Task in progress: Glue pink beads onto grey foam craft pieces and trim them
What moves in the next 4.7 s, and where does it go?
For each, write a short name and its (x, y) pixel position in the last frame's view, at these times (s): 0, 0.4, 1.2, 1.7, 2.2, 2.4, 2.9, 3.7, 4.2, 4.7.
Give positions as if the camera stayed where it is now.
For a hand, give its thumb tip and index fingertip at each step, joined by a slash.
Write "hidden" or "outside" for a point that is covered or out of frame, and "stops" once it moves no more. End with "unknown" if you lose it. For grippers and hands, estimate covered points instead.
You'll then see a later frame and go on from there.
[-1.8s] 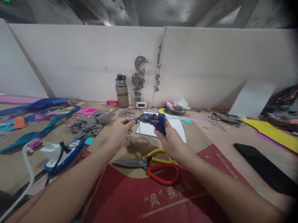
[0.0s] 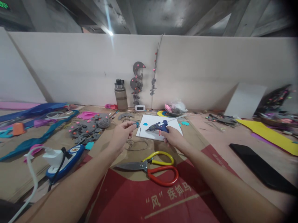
blue hot glue gun: (159, 126) (157, 134) stops
small teal foam piece on twine: (137, 125) (140, 126) (140, 129) (141, 132) (141, 131) (141, 132) (143, 132) (140, 131) (141, 130) (142, 130)
left hand: (138, 126)/(136, 126) (140, 126)/(140, 127) (141, 128)/(140, 131) (143, 131)/(142, 133) (142, 132)/(142, 133) (142, 132)/(143, 133) (144, 133)/(145, 135) (138, 132)/(140, 132) (140, 130)/(140, 132) (142, 130)/(143, 131)
right hand: (161, 132)/(162, 133) (157, 127)/(160, 125) (144, 127)/(144, 129) (144, 128)/(144, 130) (144, 128)/(145, 130) (143, 128)/(145, 130) (145, 129)/(145, 130) (145, 131)/(144, 131) (144, 129)/(146, 134) (145, 129)/(144, 130)

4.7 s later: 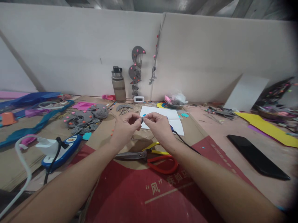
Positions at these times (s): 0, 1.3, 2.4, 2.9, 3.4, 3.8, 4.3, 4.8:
blue hot glue gun: (162, 123) (162, 123) (162, 123) (162, 123) (162, 123) (162, 123) (158, 121) (167, 104)
small teal foam piece on twine: (142, 120) (142, 120) (143, 123) (139, 118) (107, 102) (122, 108) (110, 95) (128, 107)
left hand: (142, 120)/(143, 121) (141, 119)/(141, 120) (144, 121)/(144, 124) (139, 116)/(138, 118) (106, 101)/(105, 101) (121, 107)/(120, 108) (107, 96)/(106, 98) (125, 105)/(122, 108)
right hand: (144, 119)/(144, 120) (144, 120)/(146, 124) (145, 121)/(144, 121) (146, 121)/(145, 124) (146, 117)/(144, 122) (160, 116)/(165, 120) (163, 128)/(164, 125) (163, 116)/(162, 112)

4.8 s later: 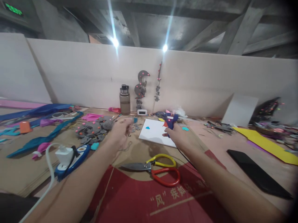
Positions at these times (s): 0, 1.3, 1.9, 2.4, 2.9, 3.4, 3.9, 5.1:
blue hot glue gun: (169, 120) (159, 129) (159, 129) (163, 127) (164, 132) (168, 133) stops
small teal foam piece on twine: (136, 120) (141, 128) (141, 127) (137, 126) (144, 128) (143, 128) (144, 129) (148, 130)
left hand: (133, 118)/(130, 121) (141, 127)/(139, 129) (141, 126)/(139, 129) (137, 125)/(135, 127) (142, 128)/(142, 128) (141, 128)/(142, 128) (143, 128)/(142, 129) (147, 130)/(148, 127)
right hand: (166, 129)/(164, 126) (157, 139)/(155, 132) (157, 139)/(155, 136) (160, 135)/(162, 132) (166, 131)/(168, 131) (145, 129)/(147, 128) (148, 129)/(150, 133) (151, 129)/(151, 131)

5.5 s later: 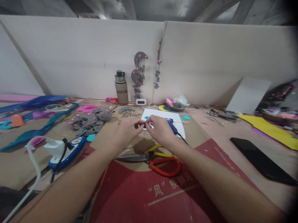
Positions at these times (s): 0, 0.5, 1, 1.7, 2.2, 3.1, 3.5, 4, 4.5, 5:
blue hot glue gun: (168, 123) (168, 123) (168, 123) (164, 122) (165, 113) (151, 118) (152, 118) (151, 118) (152, 117) (162, 119)
small teal foam piece on twine: (145, 125) (142, 122) (131, 111) (132, 111) (134, 114) (136, 116) (135, 116) (135, 116) (132, 113) (139, 116)
left hand: (143, 126)/(147, 125) (140, 123)/(142, 122) (130, 111)/(130, 111) (131, 111)/(131, 111) (133, 114)/(132, 115) (136, 116)/(134, 117) (135, 115)/(132, 116) (135, 115)/(133, 117) (132, 113)/(130, 114) (137, 117)/(137, 117)
right hand: (148, 124)/(146, 125) (146, 122)/(145, 122) (134, 135)/(133, 136) (168, 128)/(171, 126) (161, 122)/(158, 116) (151, 127)/(149, 124) (152, 127)/(149, 122) (151, 128)/(148, 123) (151, 128)/(150, 124) (162, 124)/(167, 127)

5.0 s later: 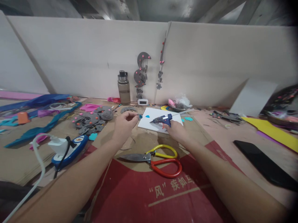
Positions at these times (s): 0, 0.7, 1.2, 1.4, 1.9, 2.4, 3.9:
small teal foam piece on twine: (141, 116) (149, 123) (151, 126) stops
left hand: (139, 117)/(138, 117) (148, 123)/(148, 122) (152, 127)/(152, 125) (153, 129)/(153, 125) (150, 125)/(149, 125) (150, 125)/(151, 126) (148, 125)/(148, 127)
right hand: (164, 124)/(168, 127) (150, 126)/(153, 124) (152, 124)/(153, 127) (153, 124)/(153, 128) (151, 127)/(151, 128) (153, 124)/(152, 127) (152, 126)/(151, 126)

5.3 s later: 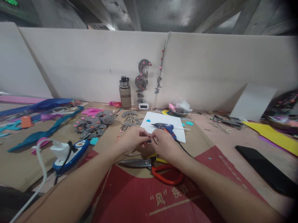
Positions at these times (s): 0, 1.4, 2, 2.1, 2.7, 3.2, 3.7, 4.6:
blue hot glue gun: (166, 128) (166, 128) (165, 127) (165, 128) (165, 119) (164, 123) (165, 124) (167, 112)
small teal foam piece on twine: (150, 138) (142, 125) (132, 113) (134, 114) (140, 124) (143, 133) (141, 131) (139, 123)
left hand: (152, 139)/(152, 141) (140, 126)/(142, 126) (132, 114)/(130, 114) (133, 115)/(133, 116) (141, 124)/(140, 125) (144, 133)/(144, 135) (141, 132)/(140, 133) (139, 121)/(138, 124)
right hand: (153, 139)/(152, 140) (152, 135)/(148, 135) (164, 128)/(167, 127) (167, 132)/(172, 129) (167, 128)/(167, 123) (166, 130)/(168, 128) (165, 130)/(167, 130) (161, 121)/(160, 119)

